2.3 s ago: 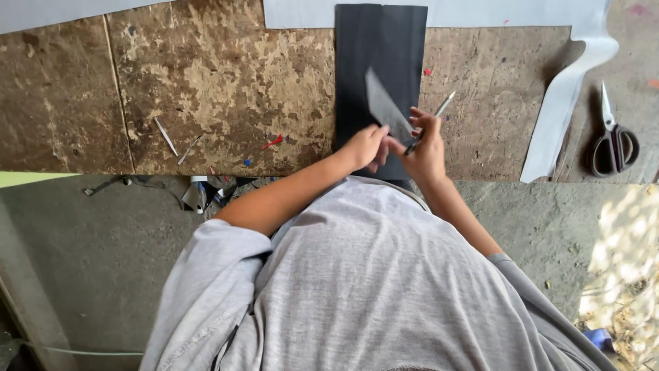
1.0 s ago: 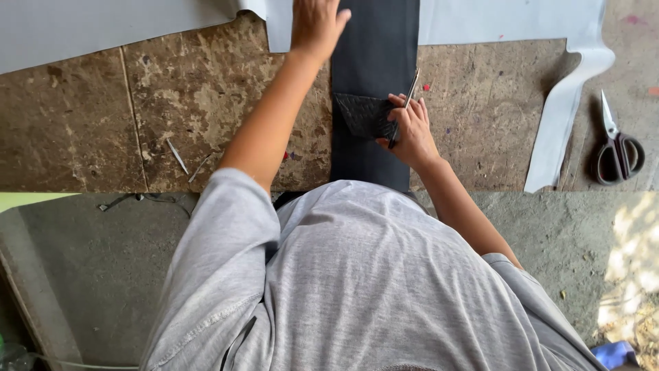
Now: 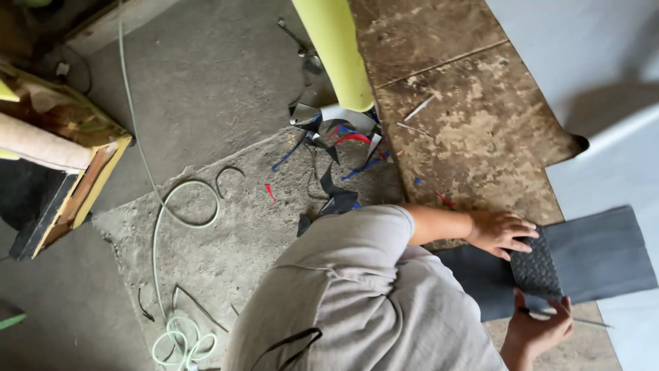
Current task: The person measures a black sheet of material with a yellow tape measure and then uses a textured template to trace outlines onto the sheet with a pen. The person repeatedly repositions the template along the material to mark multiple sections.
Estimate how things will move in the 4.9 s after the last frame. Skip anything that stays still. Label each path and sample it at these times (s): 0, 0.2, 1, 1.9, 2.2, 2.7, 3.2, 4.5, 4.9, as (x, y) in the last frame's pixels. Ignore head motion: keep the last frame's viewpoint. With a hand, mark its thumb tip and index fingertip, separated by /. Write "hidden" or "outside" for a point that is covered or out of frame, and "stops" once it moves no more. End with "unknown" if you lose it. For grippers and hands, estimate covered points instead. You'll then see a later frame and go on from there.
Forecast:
black textured trapezoid template: (536, 268) (537, 267) (547, 267) (553, 271) (551, 270) (548, 275) (547, 279) (546, 272) (549, 272)
black and silver pen: (571, 321) (569, 321) (573, 314) (573, 318) (577, 313) (535, 335) (537, 331) (561, 307) (562, 307)
long black sheet of material: (551, 266) (551, 266) (551, 266) (551, 266) (551, 266) (539, 266) (527, 271) (571, 274) (571, 274)
left hand: (513, 262)/(535, 250) (515, 262)/(537, 250) (525, 248)/(540, 247) (524, 259)/(546, 246) (523, 262)/(542, 246) (518, 266)/(541, 249) (515, 272)/(534, 253) (522, 266)/(544, 253) (529, 265)/(545, 253)
right hand: (519, 290)/(554, 299) (519, 290)/(551, 303) (529, 284)/(556, 298) (534, 288)/(559, 305) (528, 284)/(567, 300) (498, 300)/(521, 323) (506, 311)/(521, 324) (525, 281)/(550, 293) (527, 280)/(552, 293)

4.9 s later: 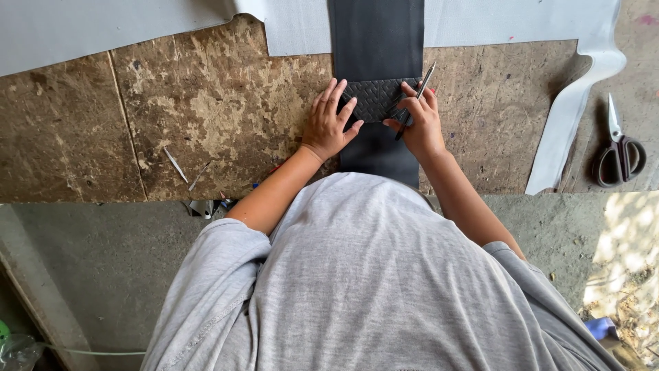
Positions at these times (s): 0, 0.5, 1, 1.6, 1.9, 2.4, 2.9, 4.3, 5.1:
black textured trapezoid template: (378, 100) (380, 99) (383, 98) (382, 97) (380, 94) (390, 90) (380, 94) (383, 86) (414, 149)
black and silver pen: (416, 100) (417, 99) (422, 95) (422, 94) (404, 123) (354, 109) (389, 130) (423, 131) (443, 132)
left hand: (363, 120)/(356, 99) (354, 99)/(354, 99) (354, 92)/(383, 82) (368, 88)/(378, 79) (355, 91)/(379, 81) (379, 78)/(385, 71) (389, 82)/(368, 75) (369, 71)/(390, 68) (379, 164)/(380, 165)
right hand: (382, 121)/(400, 105) (384, 120)/(402, 106) (391, 119)/(406, 105) (393, 116)/(406, 102) (397, 115)/(390, 107) (345, 104)/(340, 99) (383, 128)/(373, 128) (417, 122)/(410, 125) (399, 166)/(424, 145)

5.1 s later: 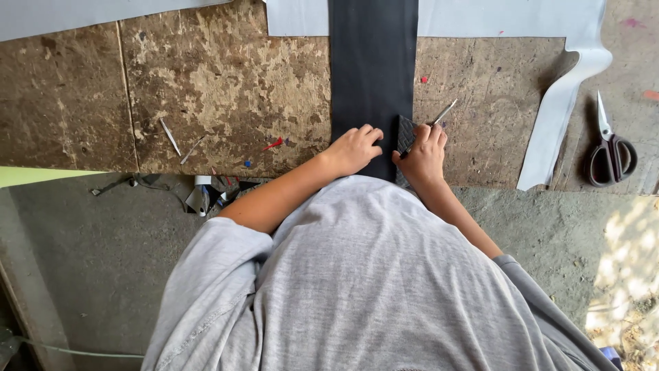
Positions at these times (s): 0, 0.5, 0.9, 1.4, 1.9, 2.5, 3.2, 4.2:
black textured trapezoid template: (407, 138) (371, 114) (377, 102) (377, 93) (377, 92) (377, 93) (377, 94) (380, 87)
black and silver pen: (436, 122) (425, 118) (422, 110) (419, 102) (418, 101) (420, 101) (420, 102) (422, 97)
left hand: (373, 152)/(374, 154) (339, 119)/(345, 102) (343, 117)/(350, 105) (344, 111)/(350, 103) (344, 112)/(350, 104) (345, 111)/(351, 105) (345, 110)/(351, 105) (384, 119)/(391, 100)
right hand: (392, 154)/(416, 133) (380, 152)/(409, 128) (398, 126)/(408, 119) (402, 114)/(406, 109) (403, 111)/(405, 107) (404, 112)/(405, 108) (404, 113)/(406, 109) (406, 109)/(408, 104)

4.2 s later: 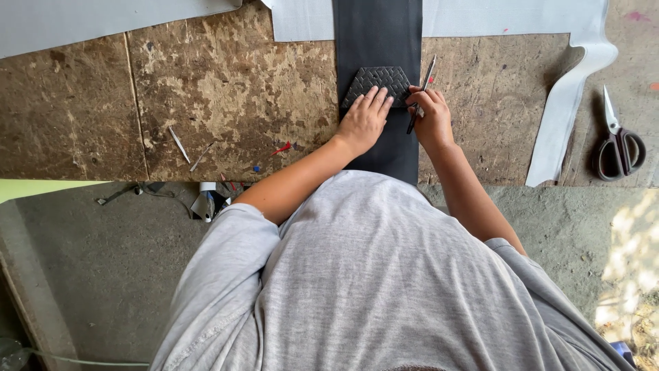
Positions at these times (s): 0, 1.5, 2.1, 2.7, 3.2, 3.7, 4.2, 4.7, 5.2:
black textured trapezoid template: (380, 86) (379, 84) (369, 106) (363, 138) (372, 131) stops
black and silver pen: (422, 94) (434, 77) (446, 126) (385, 126) (416, 122) stops
long black sheet of material: (379, 87) (379, 87) (378, 93) (374, 105) stops
left hand: (385, 117)/(392, 99) (385, 110)/(389, 96) (370, 100)/(359, 101) (346, 135)/(352, 107) (348, 142)/(347, 114) (348, 136)/(342, 115) (349, 136)/(343, 114) (352, 127)/(352, 110) (358, 125)/(364, 115)
right hand: (406, 107)/(408, 101) (417, 69)/(417, 80) (418, 130)/(431, 127) (369, 165)/(374, 138) (389, 155)/(399, 133) stops

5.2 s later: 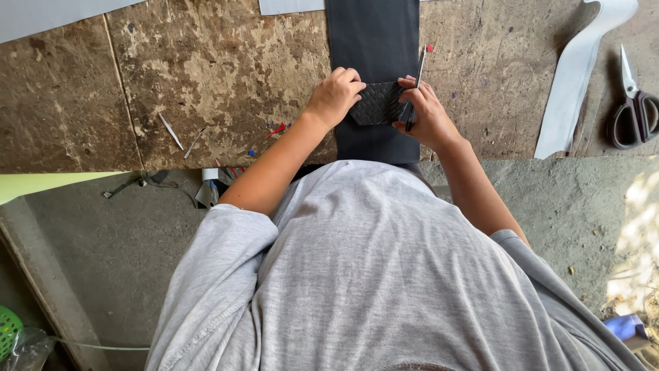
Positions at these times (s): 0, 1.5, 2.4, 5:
black textured trapezoid template: (376, 103) (378, 96) (376, 97) (356, 47)
black and silver pen: (416, 88) (382, 122) (378, 124) (399, 46)
long black sheet of material: (375, 78) (375, 78) (375, 78) (367, 5)
left hand: (357, 98)/(363, 86) (389, 85)/(367, 85) (387, 82)/(363, 86) outside
right hand: (394, 124)/(401, 101) (370, 122)/(366, 117) (372, 122)/(367, 123) (355, 87)/(380, 68)

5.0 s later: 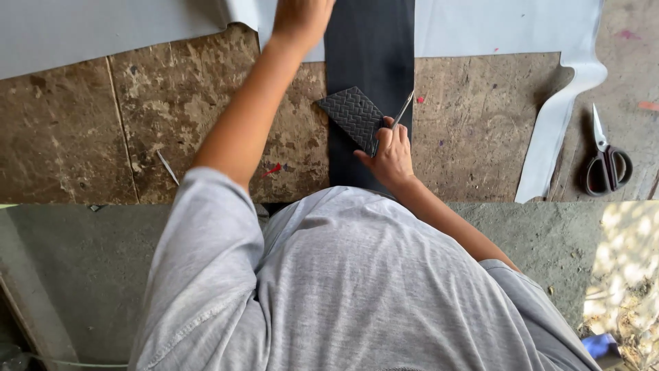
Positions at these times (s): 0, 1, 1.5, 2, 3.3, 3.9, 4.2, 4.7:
black textured trapezoid template: (357, 116) (368, 100) (367, 99) (368, 99) (369, 95) (369, 96) (361, 94) (370, 97)
black and silver pen: (397, 118) (431, 96) (431, 94) (430, 94) (432, 91) (341, 85) (360, 57) (417, 79)
left hand: (334, 16)/(330, 12) (334, 120)/(337, 118) (334, 119)/(336, 118) (335, 118)/(336, 118) (383, 139)/(386, 107) (387, 133)/(383, 112) (388, 134)/(388, 106) (389, 134)/(389, 106)
right hand: (355, 151)/(380, 137) (396, 117)/(410, 117) (396, 117)/(411, 116) (396, 117)/(411, 115) (393, 121)/(411, 107) (332, 81)/(341, 97) (348, 56)/(357, 73) (411, 73)/(409, 81)

